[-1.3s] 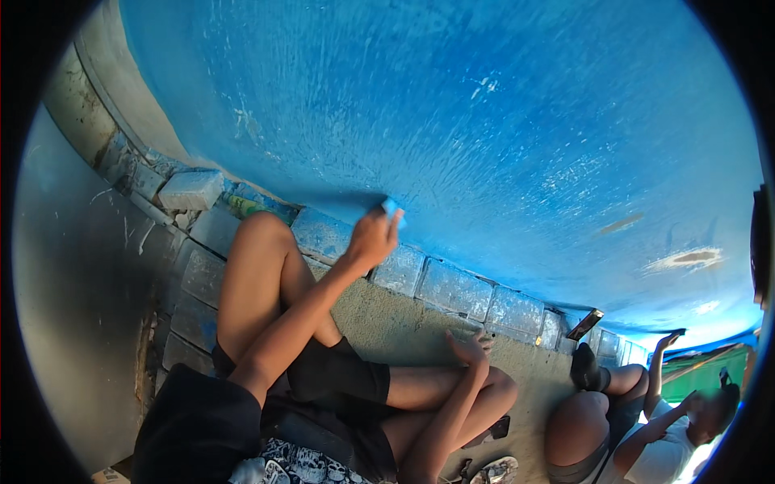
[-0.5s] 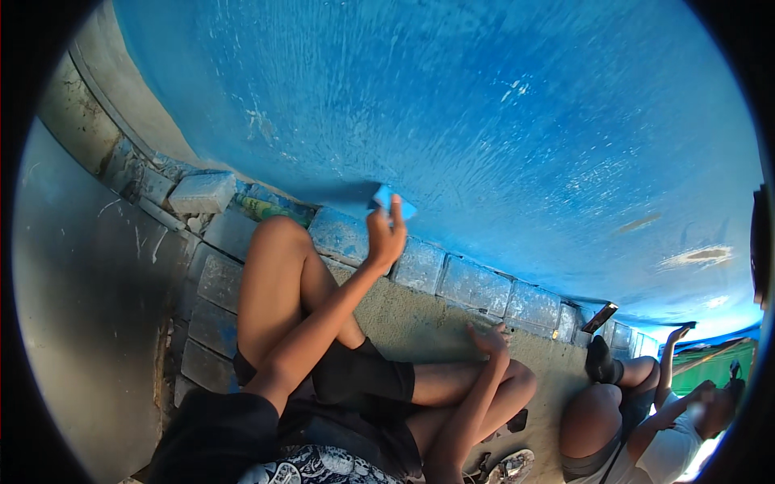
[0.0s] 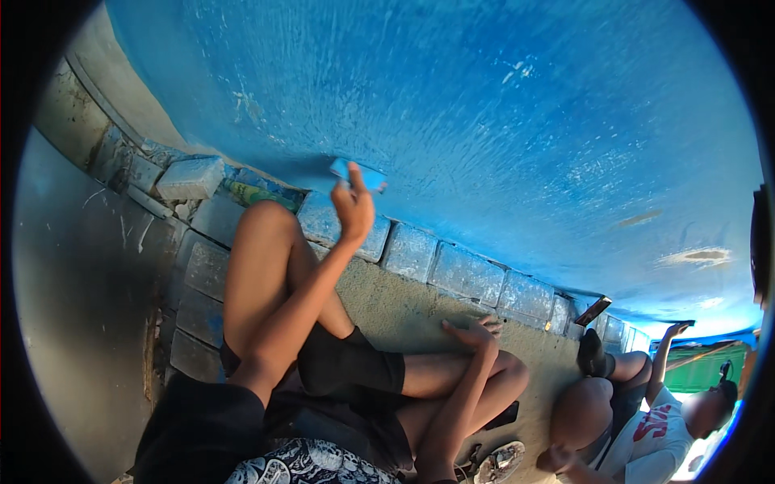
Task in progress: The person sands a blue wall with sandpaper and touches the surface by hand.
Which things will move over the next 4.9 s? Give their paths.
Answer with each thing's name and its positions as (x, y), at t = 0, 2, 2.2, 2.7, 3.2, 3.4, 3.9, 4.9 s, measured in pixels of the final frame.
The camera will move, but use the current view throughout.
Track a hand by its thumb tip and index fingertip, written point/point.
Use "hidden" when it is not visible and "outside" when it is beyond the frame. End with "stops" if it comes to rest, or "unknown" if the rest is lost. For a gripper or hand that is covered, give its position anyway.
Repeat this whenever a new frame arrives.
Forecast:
folded blue sandpaper: (357, 175) (422, 177) (408, 196) (376, 153) (377, 187) (382, 158) (392, 174) (401, 193)
left hand: (362, 167)/(372, 182) (428, 186)/(422, 199) (419, 192)/(413, 201) (385, 155)/(380, 172) (384, 178)/(381, 186) (385, 156)/(385, 171) (394, 168)/(395, 181) (406, 190)/(402, 199)
right hand: (443, 325)/(493, 319) (440, 313)/(464, 311) (439, 311)/(463, 308) (441, 312)/(472, 304) (442, 305)/(476, 297) (510, 263)/(568, 251) (541, 112)/(635, 87) (432, 302)/(457, 293)

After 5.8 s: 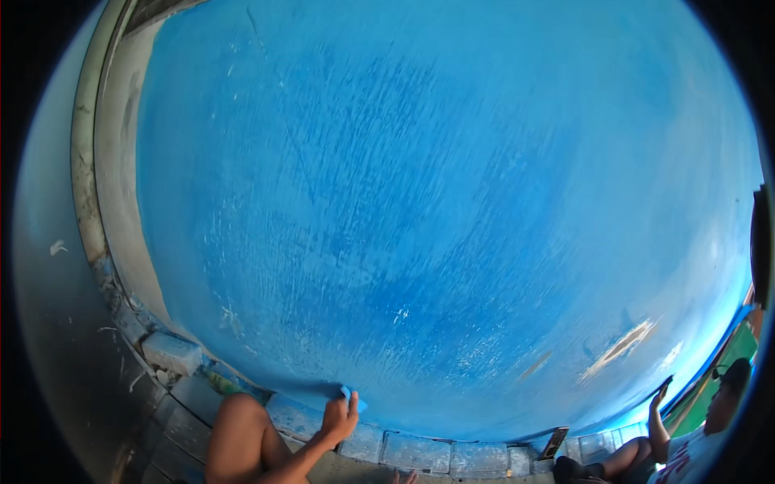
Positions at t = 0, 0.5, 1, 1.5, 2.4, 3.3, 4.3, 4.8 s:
folded blue sandpaper: (352, 398) (360, 392) (359, 406) (357, 399) (354, 396) (361, 398) (348, 399) (342, 380)
left hand: (355, 395)/(350, 403) (364, 392)/(361, 399) (365, 404)/(359, 412) (362, 399)/(357, 409) (361, 400)/(355, 407) (368, 401)/(361, 406) (353, 394)/(349, 400) (345, 379)/(343, 391)
right hand: (370, 466)/(397, 463) (378, 471)/(406, 467) (384, 473)/(413, 469) (380, 475)/(409, 472) (377, 479)/(409, 475) outside/(420, 478) stops

